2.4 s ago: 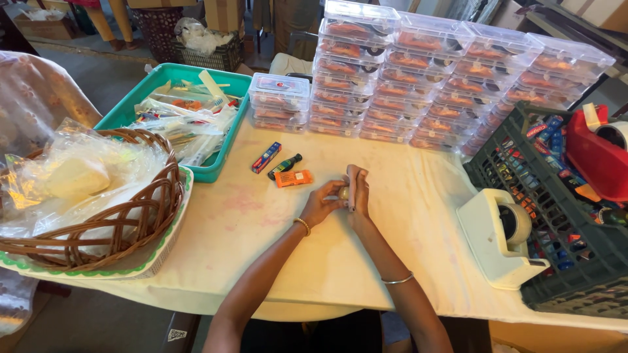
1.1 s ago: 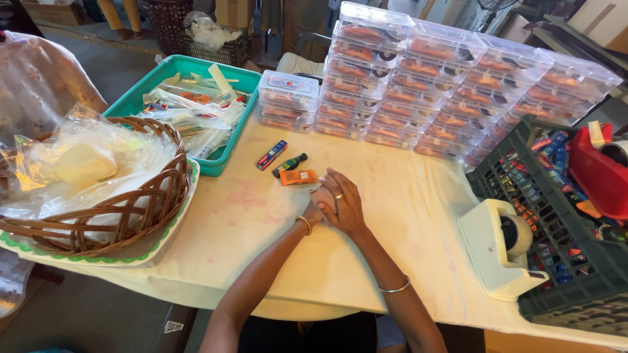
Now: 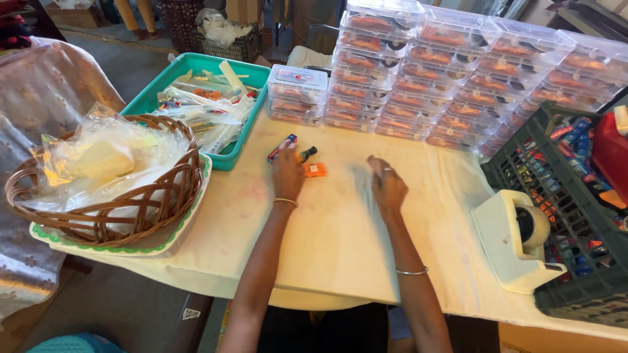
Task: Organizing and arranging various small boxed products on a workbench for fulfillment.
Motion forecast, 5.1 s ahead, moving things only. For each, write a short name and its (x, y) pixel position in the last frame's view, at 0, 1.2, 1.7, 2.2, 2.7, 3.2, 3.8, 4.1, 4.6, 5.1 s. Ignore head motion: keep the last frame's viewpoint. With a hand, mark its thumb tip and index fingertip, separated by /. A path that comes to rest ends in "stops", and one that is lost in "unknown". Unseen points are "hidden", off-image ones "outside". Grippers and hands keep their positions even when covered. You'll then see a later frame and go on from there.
folded brown cloth: (376, 178) (418, 188) stops
small round brass-coloured object: (299, 157) (319, 148) stops
clear plastic bag: hidden hidden hidden (177, 113) (254, 116) (347, 179) (339, 217) (339, 194) (331, 185) (330, 180)
right hand: (377, 173)/(378, 160) (255, 154)/(253, 141) (181, 150)/(195, 136) (169, 106)/(172, 102) (289, 79)/(290, 82) (382, 163)/(384, 162) (352, 183)/(349, 182) (353, 175)/(353, 180) (356, 180)/(358, 174) (349, 181)/(360, 173)

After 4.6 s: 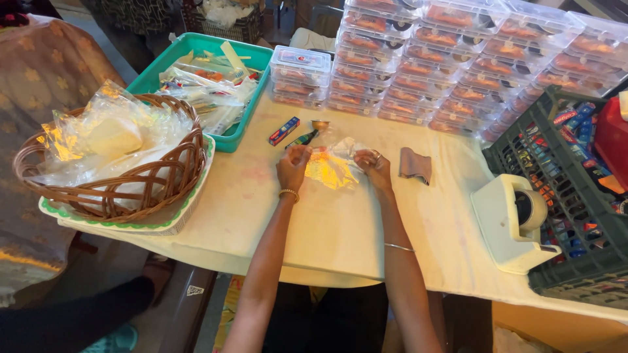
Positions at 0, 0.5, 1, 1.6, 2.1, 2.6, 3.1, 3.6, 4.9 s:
blue and red toothpaste box: (284, 130) (284, 130) (284, 130) (284, 130) (284, 130) (284, 130) (290, 129) hidden (354, 151)
clear plastic bag: (332, 163) (331, 158) (332, 156) (329, 155) (338, 167) (347, 167) (358, 169) (362, 164) (286, 152)
left hand: (309, 150)/(305, 149) (304, 150)/(304, 150) (304, 150)/(304, 150) (296, 148)/(297, 147) (311, 152)/(317, 157) (316, 149)/(319, 149) (302, 147)/(290, 131) (345, 162)/(342, 151) (274, 145)/(279, 137)
right hand: (356, 159)/(358, 153) (349, 159)/(360, 152) (357, 151)/(360, 149) (354, 154)/(355, 153) (344, 169)/(333, 159) (350, 149)/(332, 139) (344, 159)/(358, 134) (349, 153)/(365, 132) (344, 167)/(362, 153)

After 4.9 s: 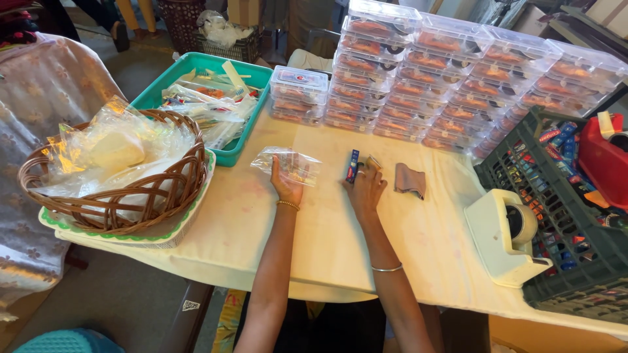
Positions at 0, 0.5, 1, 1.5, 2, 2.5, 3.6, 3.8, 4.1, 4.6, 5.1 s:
blue and red toothpaste box: (352, 166) (331, 170) (328, 178) (327, 179) (332, 175) (338, 172) (343, 163) (347, 169) (343, 169) (337, 173) (333, 168)
clear plastic bag: (286, 166) (285, 167) (282, 167) (282, 167) (281, 167) (281, 169) (319, 169) (327, 179) (325, 176) (328, 184) (323, 181)
left hand: (273, 158)/(279, 151) (273, 160)/(275, 153) (270, 161)/(273, 154) (268, 161)/(273, 156) (267, 162)/(272, 157) (265, 163)/(275, 160) (309, 162)/(317, 148) (275, 157)/(285, 148) (310, 172)/(305, 159) (310, 164)/(310, 162) (307, 163)/(308, 160)
right hand: (342, 181)/(359, 167) (341, 178)/(343, 168) (335, 185)/(336, 175) (334, 188)/(338, 179) (338, 184)/(344, 173) (346, 175)/(350, 169) (345, 172)/(354, 159) (342, 174)/(358, 160) (344, 176)/(354, 163) (336, 182)/(352, 169) (346, 179)/(351, 163)

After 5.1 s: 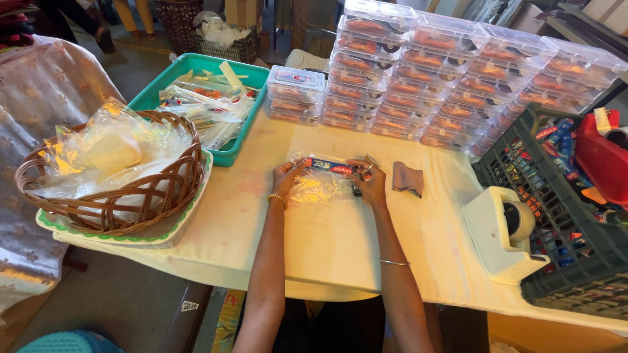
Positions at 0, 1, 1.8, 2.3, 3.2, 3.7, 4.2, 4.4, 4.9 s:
blue and red toothpaste box: (332, 167) (327, 168) (303, 150) (302, 149) (316, 156) (320, 160) stops
small dark green bottle: (356, 189) (356, 189) (355, 177) (348, 178) (374, 162) (350, 164) (329, 170) stops
clear plastic bag: (322, 179) (326, 187) (311, 165) (315, 163) (323, 175) stops
left hand: (306, 162)/(306, 159) (314, 168)/(314, 165) (295, 157)/(293, 155) (291, 155)/(292, 153) (304, 158)/(303, 155) (307, 162)/(306, 161) (309, 163)/(305, 157) stops
right hand: (344, 177)/(350, 161) (341, 175)/(350, 164) (349, 177)/(364, 166) (346, 187)/(355, 175) (385, 159)/(380, 158) (360, 160)/(365, 157) (359, 162)/(353, 158) stops

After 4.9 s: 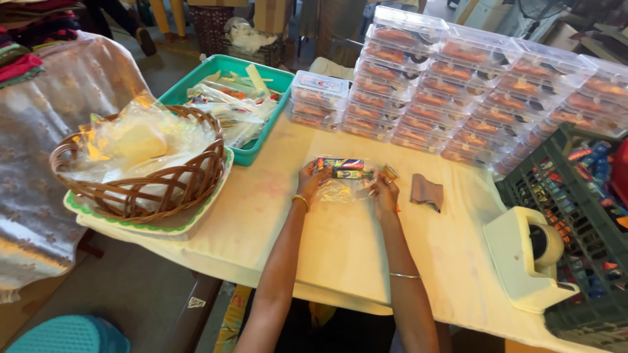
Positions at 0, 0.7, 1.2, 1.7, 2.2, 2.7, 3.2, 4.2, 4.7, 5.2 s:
blue and red toothpaste box: (341, 164) (341, 165) (321, 148) (325, 151) (334, 156) (335, 157) (338, 159) (344, 173) stops
small dark green bottle: (352, 175) (339, 174) (322, 158) (328, 161) (334, 167) (336, 169) (337, 170) (337, 178) stops
orange soap packet: (397, 207) (397, 207) (386, 198) (375, 189) (390, 173) (394, 168) (373, 182) (336, 195) (331, 191) (332, 191)
clear plastic bag: (343, 181) (341, 181) (335, 160) (341, 161) (345, 168) (346, 170) (345, 176) (340, 186) stops
left hand: (330, 167)/(327, 163) (336, 174)/(329, 162) (320, 164)/(316, 158) (325, 166)/(320, 158) (332, 170)/(325, 162) (333, 171)/(327, 163) (335, 171)/(328, 163) (315, 173)/(317, 165) (311, 174)/(317, 165) (320, 173)/(322, 163)
right hand: (377, 175)/(375, 172) (364, 178)/(365, 178) (380, 180)/(394, 181) (384, 176)/(387, 173) (391, 168)/(395, 166) (408, 171)/(409, 173) (392, 171)/(394, 171) (356, 205)/(354, 199) (340, 204)/(342, 197) (352, 203)/(345, 195)

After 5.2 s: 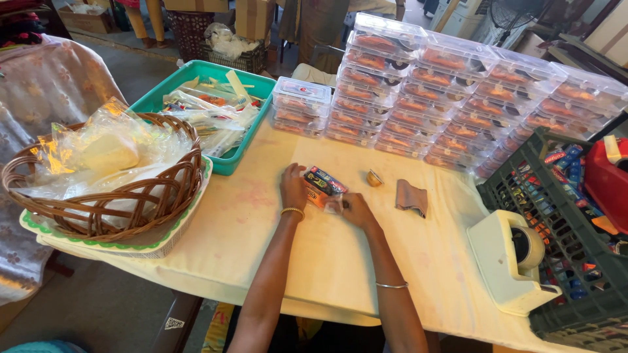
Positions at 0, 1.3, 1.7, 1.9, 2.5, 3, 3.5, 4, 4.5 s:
blue and red toothpaste box: (329, 179) (330, 174) (342, 179) (347, 181) (347, 192) stops
small dark green bottle: (321, 184) (318, 177) (335, 183) (333, 182) (335, 191) stops
orange soap packet: (316, 196) (301, 184) (307, 186) (310, 188) (320, 192) stops
clear plastic bag: (324, 191) (320, 182) (335, 183) (333, 182) (335, 187) stops
left hand: (303, 179)/(305, 168) (335, 194)/(336, 186) (328, 180)/(330, 175) (313, 169)/(316, 166) (316, 168)/(316, 164) (315, 167)/(315, 164) (316, 168)/(315, 164) (312, 172)/(315, 169) (319, 172)/(312, 169)
right hand: (336, 207)/(329, 199) (362, 195)/(348, 168) (344, 190)/(350, 175) (346, 189)/(352, 176) (360, 179)/(363, 169) (365, 175)/(367, 170) (368, 176)/(367, 174) (369, 181)/(367, 180) (369, 185)/(365, 184)

